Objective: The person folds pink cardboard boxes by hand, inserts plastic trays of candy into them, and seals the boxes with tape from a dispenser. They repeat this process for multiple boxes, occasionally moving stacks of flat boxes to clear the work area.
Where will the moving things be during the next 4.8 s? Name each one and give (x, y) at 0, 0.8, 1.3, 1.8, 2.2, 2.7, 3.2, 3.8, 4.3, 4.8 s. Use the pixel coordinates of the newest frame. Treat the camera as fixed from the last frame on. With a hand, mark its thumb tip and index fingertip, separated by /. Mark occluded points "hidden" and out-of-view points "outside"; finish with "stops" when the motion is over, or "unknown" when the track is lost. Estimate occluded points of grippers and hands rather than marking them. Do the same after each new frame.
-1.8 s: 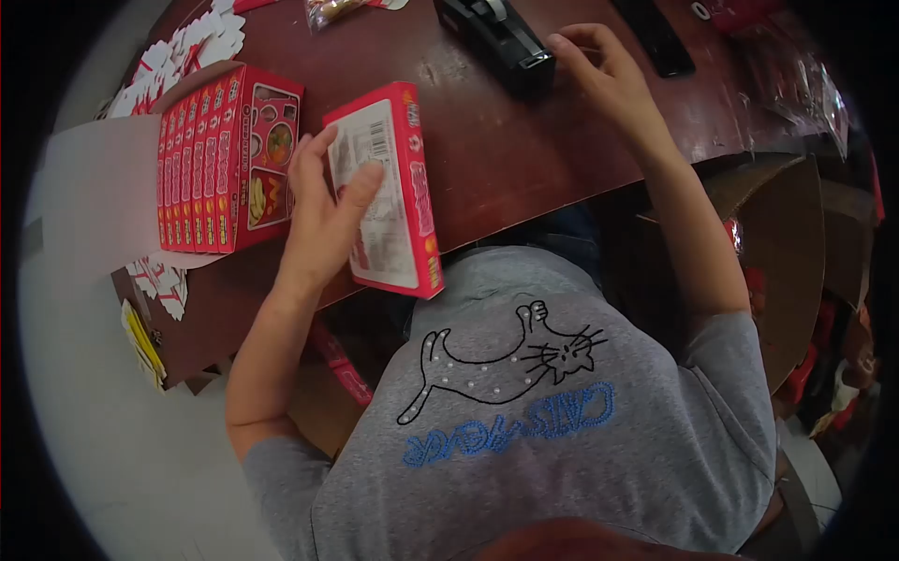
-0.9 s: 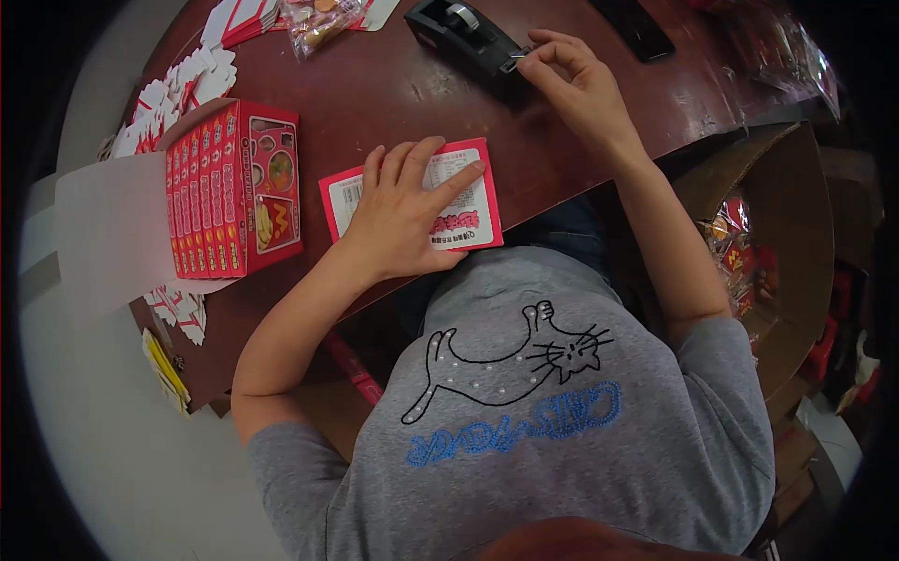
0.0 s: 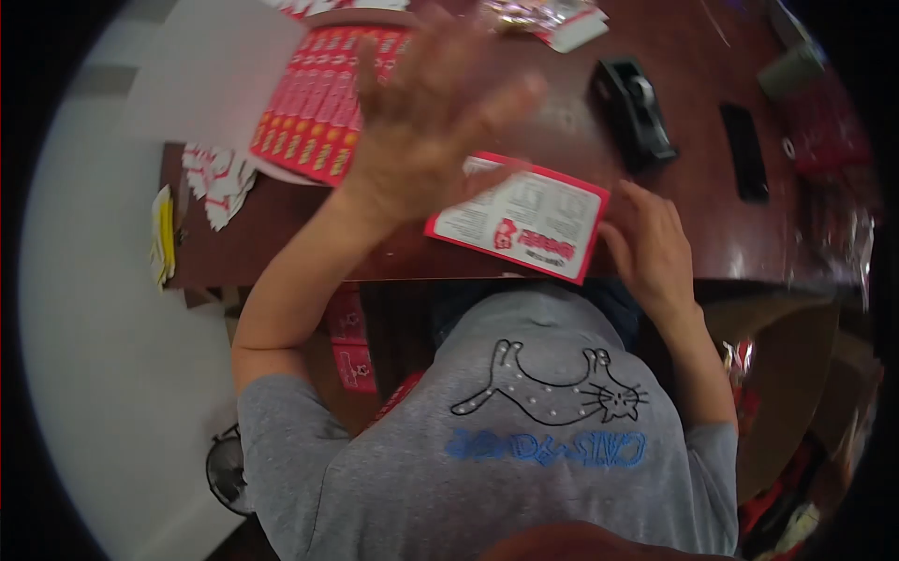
small pink candy box: (517, 219) (411, 183) (304, 157) (251, 149) (313, 77) (409, 2) (399, 23) (412, 13) (426, 29) (399, 35)
large pink display box with bear lid: (326, 98) (345, 99) (356, 99) (323, 154) (427, 141) (473, 109) (478, 106) (486, 120) (480, 129) (481, 121)

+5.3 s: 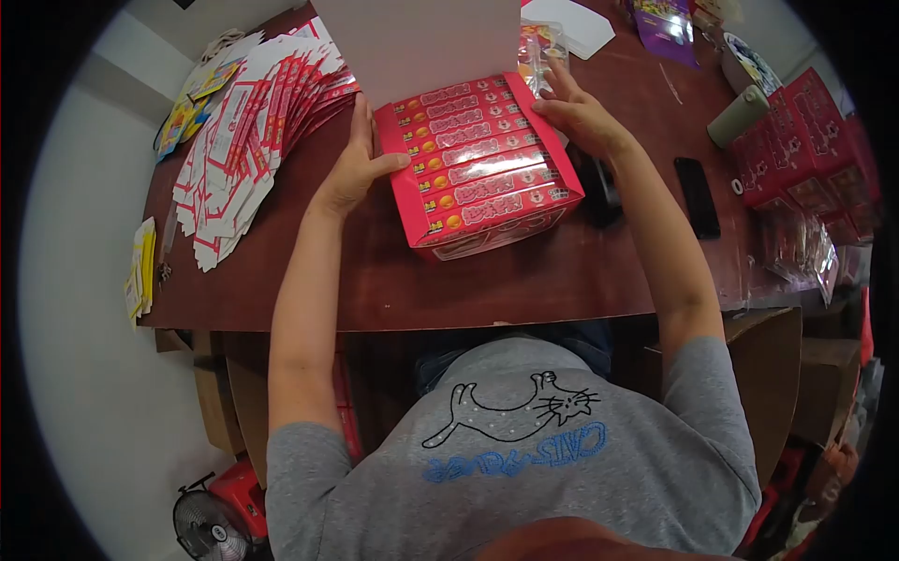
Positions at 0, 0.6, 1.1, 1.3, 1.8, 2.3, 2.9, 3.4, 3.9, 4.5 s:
large pink display box with bear lid: (475, 161) (478, 168) (489, 185) (489, 183) (493, 183) (489, 180) (492, 178) (530, 185) (526, 182) (521, 178)
left hand: (409, 153)/(370, 96) (447, 229)/(449, 173) (458, 247)/(467, 204) (459, 247)/(470, 207) (468, 242)/(482, 214) (468, 241)/(480, 214) (517, 224)/(519, 213) (557, 206)/(561, 195) (568, 201)/(571, 190) (565, 206)/(575, 191)
right hand: (534, 96)/(540, 63) (553, 219)/(535, 167) (575, 199)/(556, 183) (583, 205)/(562, 189) (579, 198)/(561, 176) (574, 198)/(554, 182) (585, 207)/(578, 191) (632, 192)/(625, 194) (639, 226)/(638, 219) (591, 210)/(604, 200)

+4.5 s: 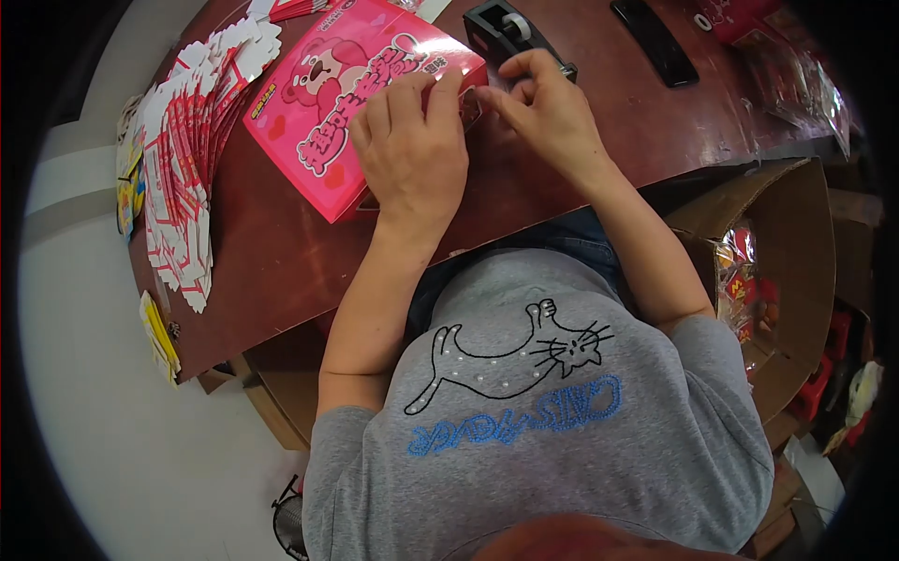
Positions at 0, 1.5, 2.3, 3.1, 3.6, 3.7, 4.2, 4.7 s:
large pink display box with bear lid: (362, 107) (326, 116) (307, 268) (301, 336) (339, 312) (339, 312) hidden hidden
left hand: (447, 105)/(450, 82) (333, 210)/(330, 193) (238, 320)/(256, 272) (331, 345)/(334, 329) (301, 331)/(306, 320) (288, 350)/(291, 344) (274, 129)/(265, 122) (464, 55)/(461, 44)
right hand: (494, 93)/(512, 75) (386, 190)/(400, 172) (344, 232)/(317, 165) (336, 291)/(297, 285) (352, 256)/(322, 236) (438, 190)/(406, 151) (773, 217)/(778, 225) (701, 277)/(707, 256)

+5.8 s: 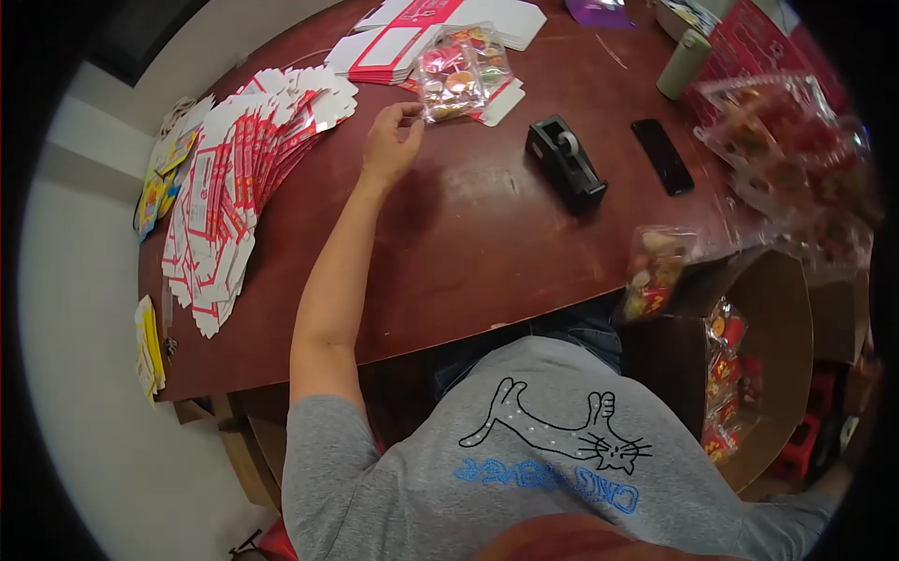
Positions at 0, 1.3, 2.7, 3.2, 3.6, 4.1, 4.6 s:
bunch of plastic candy trays: (773, 154) (490, 32) stops
stack of flat pink and white boxes: (246, 165) (246, 165) (246, 165) (247, 163) (234, 185) (260, 151) (288, 136)
left hand: (417, 123)/(415, 108) (416, 94)/(409, 92) (221, 176)/(188, 172) (223, 175)/(194, 192) (184, 227)/(176, 250) (223, 198)/(213, 216) (268, 161)/(250, 157)
right hand: (816, 287)/(812, 231) (513, 137)/(501, 118) (653, 159)/(677, 137) (528, 80)/(552, 44) (244, 195)/(282, 166) (286, 165)/(304, 127) (328, 116)/(354, 102)

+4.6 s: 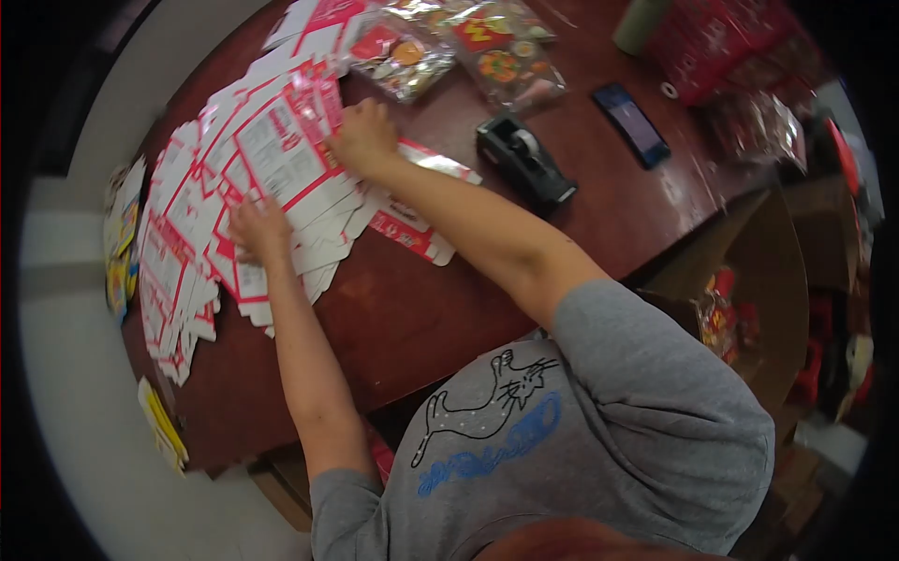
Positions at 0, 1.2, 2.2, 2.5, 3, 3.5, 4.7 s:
clear plastic candy tray: (506, 63) (506, 63) (506, 63) (506, 63) (494, 57) (533, 50) hidden
stack of flat pink and white boxes: (281, 168) (319, 225) stops
small pink candy box: (281, 147) (412, 295) (447, 363) (446, 362) (398, 323) (400, 333) (477, 340)
left hand: (270, 198)/(246, 198) (377, 289)/(362, 276) (379, 338)/(380, 329) (380, 325)/(375, 314) (335, 347)/(310, 330) (403, 384)/(394, 299) (454, 336)/(379, 299)
right hand: (327, 142)/(347, 123) (442, 289)/(436, 261) (456, 292)/(429, 273) (428, 294)/(428, 280) (461, 94)/(476, 56) (549, 22)/(550, 6) (509, 286)/(493, 235)

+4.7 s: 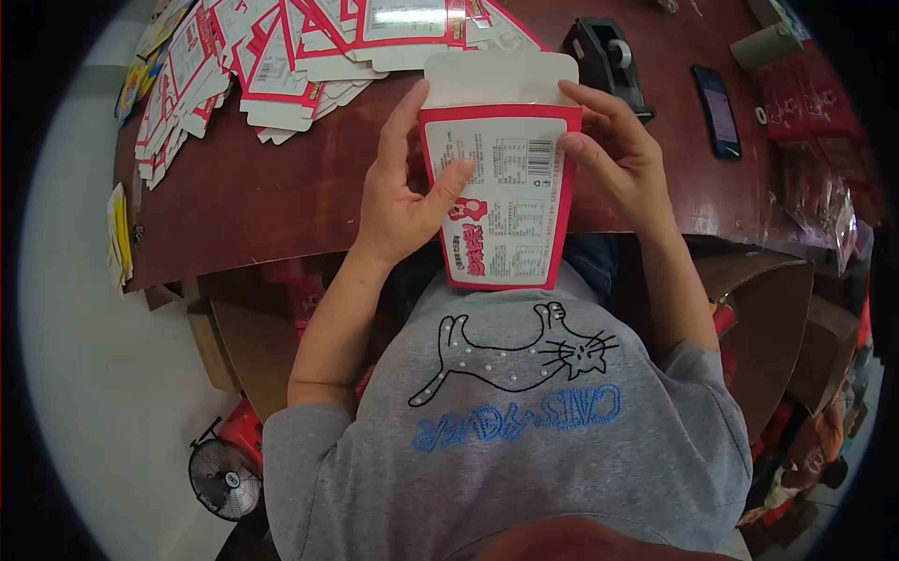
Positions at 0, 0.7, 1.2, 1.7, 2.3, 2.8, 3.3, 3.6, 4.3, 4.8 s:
small pink candy box: (500, 189) (504, 212) (511, 218) (496, 188) (461, 154) (454, 168) (449, 167) (378, 175) (438, 180) (428, 180)
left hand: (476, 172)/(407, 90) (459, 123)/(445, 112) (468, 150)/(461, 137) (486, 102)/(474, 93) (490, 193)/(505, 108) (483, 230)/(523, 163) (478, 227)/(514, 174) (366, 150)/(334, 110) (468, 241)/(515, 174) (465, 239)/(501, 190)
right hand: (567, 145)/(572, 87) (539, 129)/(538, 118) (553, 150)/(546, 135) (642, 125)/(647, 97) (646, 130)/(644, 128) (585, 172)/(574, 148) (556, 162)/(563, 137) (648, 106)/(652, 107) (619, 170)/(615, 153) (526, 190)/(533, 162)

